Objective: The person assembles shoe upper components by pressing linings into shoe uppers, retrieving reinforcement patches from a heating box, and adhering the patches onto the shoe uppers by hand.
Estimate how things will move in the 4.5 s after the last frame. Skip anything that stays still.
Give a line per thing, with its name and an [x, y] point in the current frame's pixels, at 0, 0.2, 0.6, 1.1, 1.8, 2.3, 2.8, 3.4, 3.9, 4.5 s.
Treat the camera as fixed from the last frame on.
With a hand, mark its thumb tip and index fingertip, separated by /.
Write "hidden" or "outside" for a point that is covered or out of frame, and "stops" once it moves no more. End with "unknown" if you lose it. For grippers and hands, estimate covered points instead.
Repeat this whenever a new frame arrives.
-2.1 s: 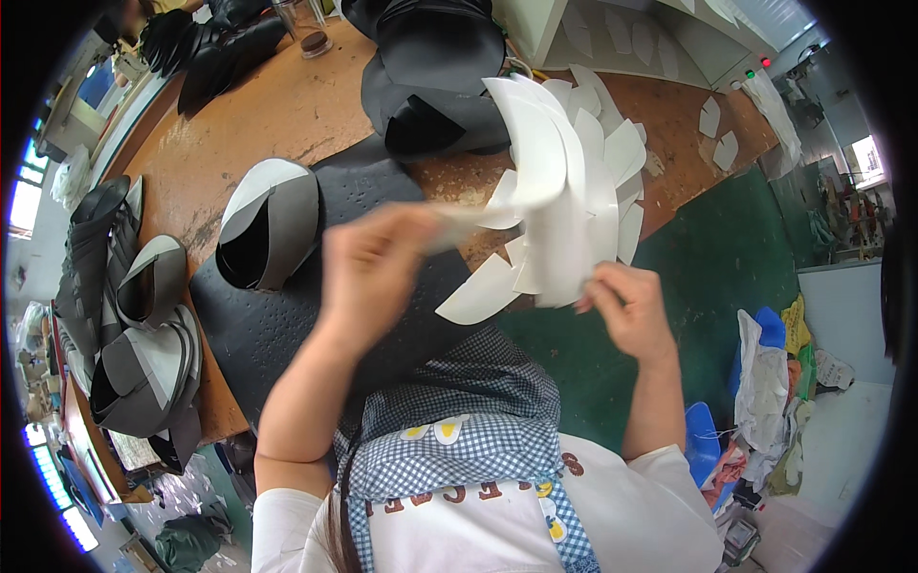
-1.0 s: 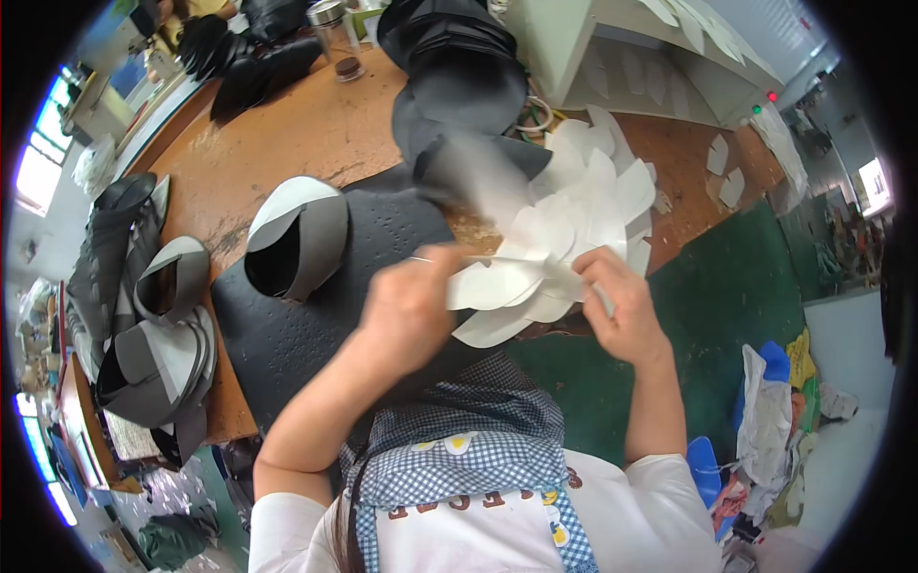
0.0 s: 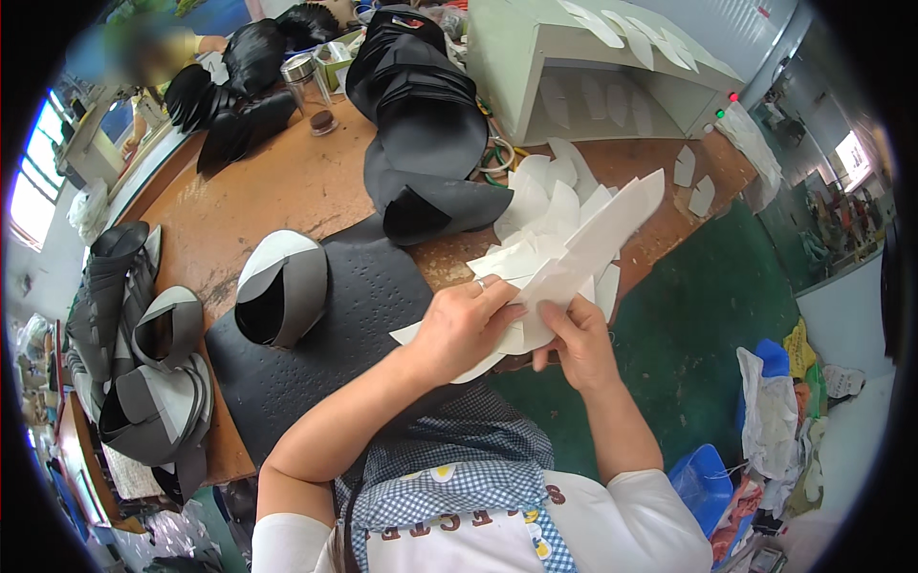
white notched reinforcement patch: [591, 246] [558, 264] [666, 262] [554, 110] [570, 113] hidden hidden hidden hidden hidden
white notched reinforcement patch: [495, 315] [489, 308] [452, 156] [504, 259] stops
white notched reinforcement patch: hidden hidden hidden hidden hidden hidden [591, 95] [464, 249] [364, 378] [313, 337]
left hand: [514, 311]/[506, 304] [470, 303]/[472, 297] [402, 246]/[403, 240] [376, 279]/[374, 282] [376, 286]/[377, 295] [381, 288]/[378, 294] [381, 286]/[378, 292] [451, 319]/[426, 247] [314, 351]/[283, 300] [263, 343]/[274, 330]
right hand: [547, 304]/[531, 301] [546, 336]/[529, 325] [662, 305]/[645, 294] [560, 127]/[568, 119] [570, 115]/[579, 109] [566, 133]/[563, 123] [577, 122]/[576, 113] [532, 244]/[492, 228] [352, 381]/[340, 364] [299, 355]/[298, 326]

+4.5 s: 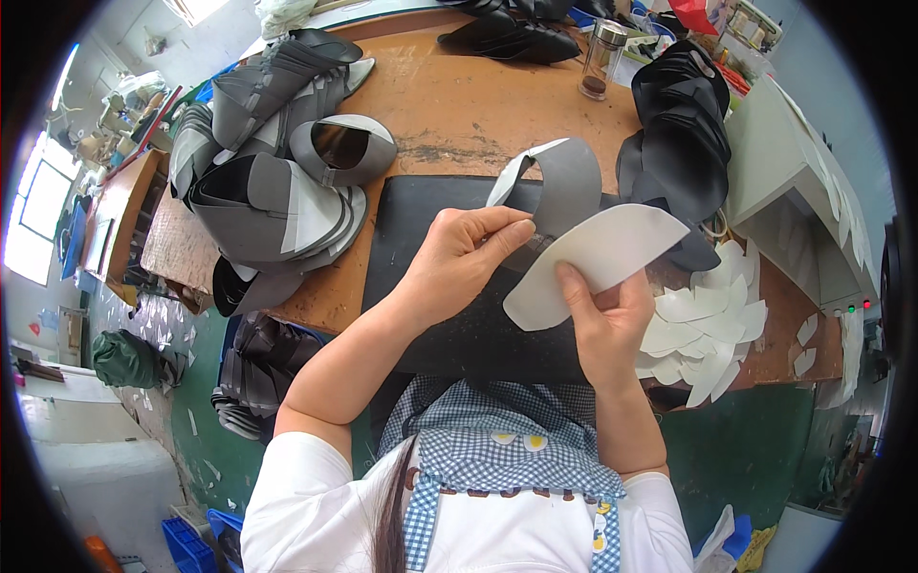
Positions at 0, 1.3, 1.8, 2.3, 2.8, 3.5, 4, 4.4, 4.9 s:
white notched reinforcement patch: [592, 264] [519, 227] [516, 237] [528, 263] [478, 323] [490, 274] [506, 265] [509, 267] [499, 287]
black shoe upper with gray reverse and white toe patch: [549, 193] [497, 204] [503, 203] [530, 214] [463, 253] [520, 219] [519, 215] [524, 218] [490, 238]
left hand: [530, 232]/[532, 228] [498, 251]/[491, 240] [500, 262]/[491, 244] [509, 289]/[501, 274] [464, 346]/[483, 317] [496, 267]/[487, 261] [501, 248]/[490, 237] [511, 249]/[490, 226] [504, 239]/[498, 232]
right hand: [567, 269]/[580, 245] [546, 200]/[561, 180] [551, 199]/[569, 175] [539, 212]/[544, 192] [531, 287]/[542, 230] [534, 235]/[517, 233] [498, 305]/[504, 272] [503, 312]/[506, 285] [512, 325]/[519, 305]

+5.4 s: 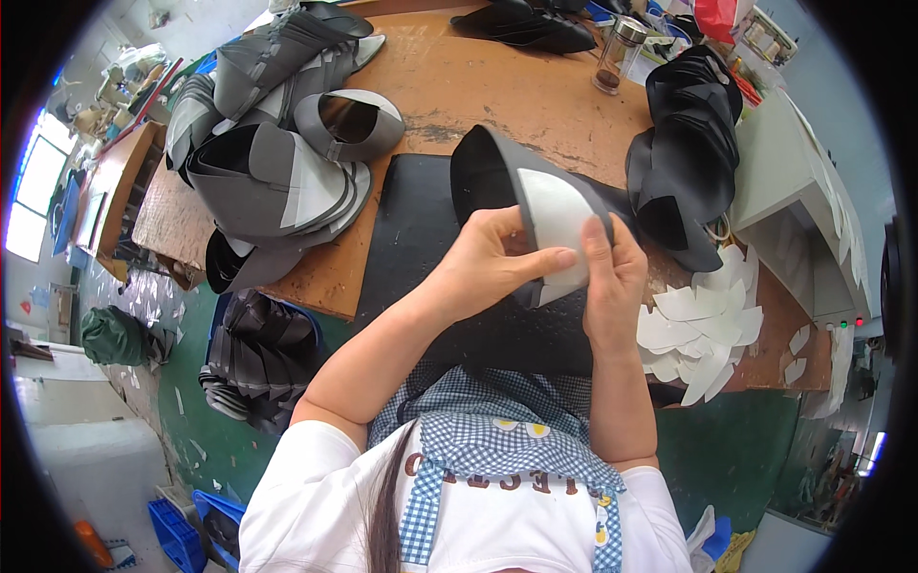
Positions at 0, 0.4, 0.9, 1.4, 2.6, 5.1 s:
white notched reinforcement patch: [558, 233] [563, 221] [566, 215] [517, 247] hidden hidden
black shoe upper with gray reverse and white toe patch: [524, 205] [505, 204] [501, 203] [483, 232] [511, 264] [520, 198]
left hand: [569, 249]/[562, 242] [564, 278]/[568, 247] [563, 271]/[552, 254] [501, 259]/[509, 243] [572, 302]/[584, 255] unknown
right hand: [596, 220]/[574, 236] [604, 199]/[586, 229] [613, 202]/[580, 222] [547, 259]/[536, 258] [591, 249]/[593, 224] [629, 299]/[638, 282]

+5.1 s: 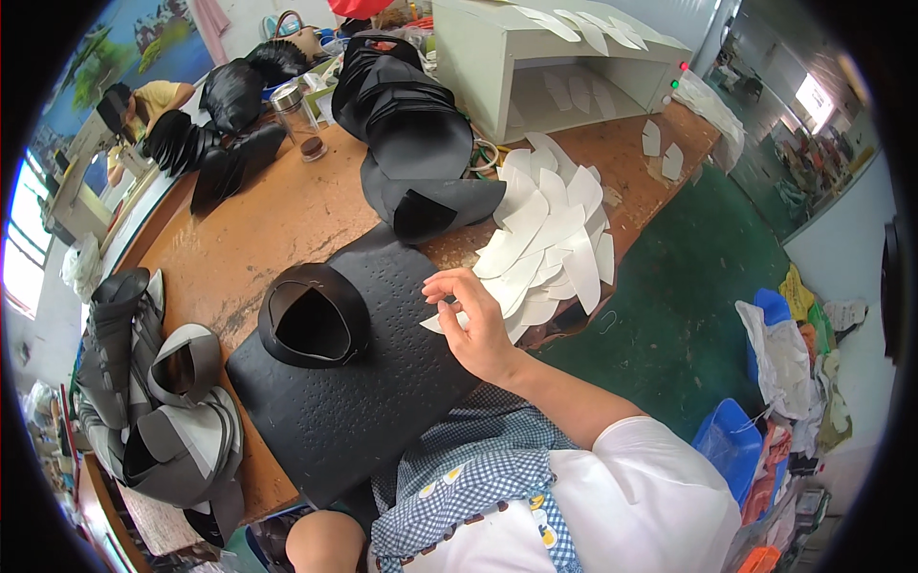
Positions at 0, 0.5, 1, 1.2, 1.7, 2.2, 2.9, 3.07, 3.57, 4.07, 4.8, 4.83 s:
right hand: [443, 305]/[431, 290] [444, 301]/[435, 289] [448, 305]/[437, 296] [450, 306]/[440, 297] [428, 331]/[417, 322] [432, 325]/[425, 323] [436, 316]/[428, 314] [433, 322]/[427, 320] [432, 321]/[424, 319] [431, 323]/[423, 320] [438, 322]/[431, 321] [435, 319]/[429, 316]

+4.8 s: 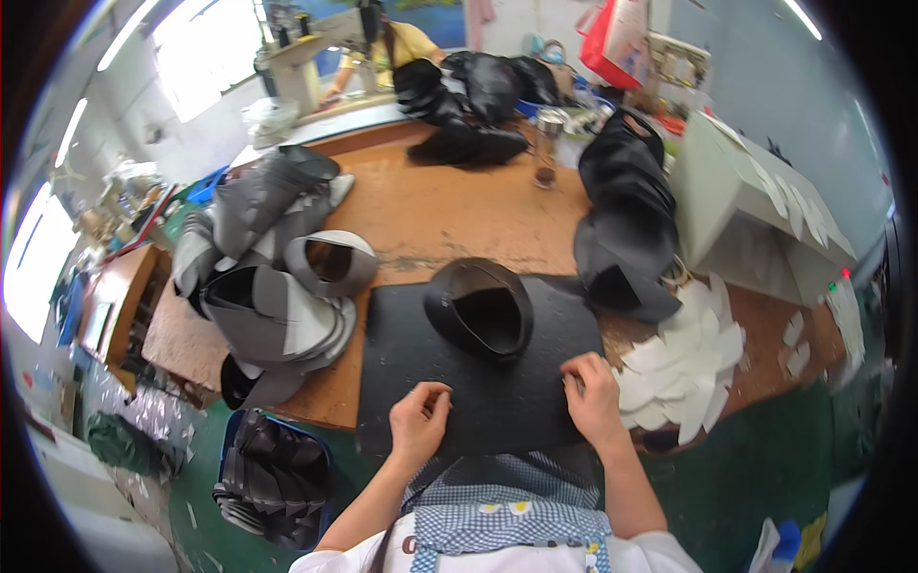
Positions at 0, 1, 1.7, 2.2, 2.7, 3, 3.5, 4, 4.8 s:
dark gray shoe lining: [622, 285] [627, 279] [580, 351] [579, 345] [581, 360] [579, 360] [554, 318] [555, 340] [551, 361]
left hand: [444, 394]/[445, 390] [454, 401]/[453, 397] [497, 427]/[499, 416] [554, 375]/[564, 359] [555, 419]/[578, 389] [543, 375]/[541, 364] [541, 316]/[539, 313] [523, 398]/[511, 394] [500, 383]/[507, 397]
right hand: [571, 374]/[569, 369] [589, 288]/[599, 288] [552, 401]/[562, 396] [609, 394]/[609, 383] [517, 438]/[502, 438] [532, 432]/[524, 419] [582, 361]/[562, 348] [541, 385]/[536, 381] [525, 408]/[521, 391]

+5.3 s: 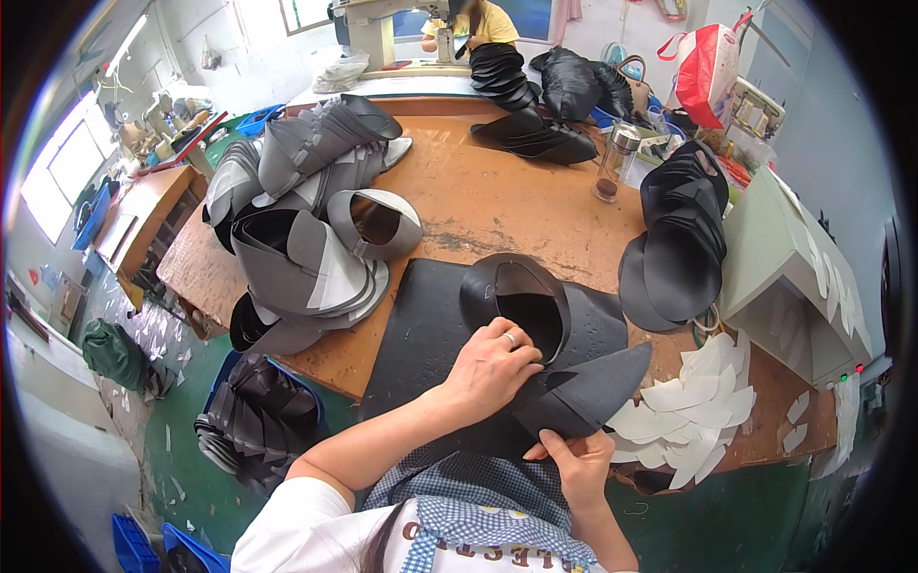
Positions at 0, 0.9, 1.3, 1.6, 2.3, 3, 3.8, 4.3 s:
black shoe upper with gray reverse and white toe patch: [515, 304] [513, 303] [514, 307] [503, 234] [504, 336] [510, 336] [526, 344] [511, 352]
dark gray shoe lining: [579, 394] [548, 391] [561, 419] [523, 363] [493, 348] [500, 336] [512, 341] [492, 342]
left hand: [533, 367]/[535, 354] [532, 376]/[536, 364] [532, 343]/[529, 337] [490, 203]/[502, 190] [470, 364]/[477, 335] [484, 363]/[495, 339] [482, 386]/[484, 373] [458, 397]/[462, 382]
right hand: [546, 431]/[543, 423] [526, 425]/[522, 413] [557, 462]/[551, 439] [555, 356]/[537, 338] [526, 367]/[508, 335] [534, 374]/[517, 345] [544, 372]/[565, 340] [566, 398]/[534, 345]

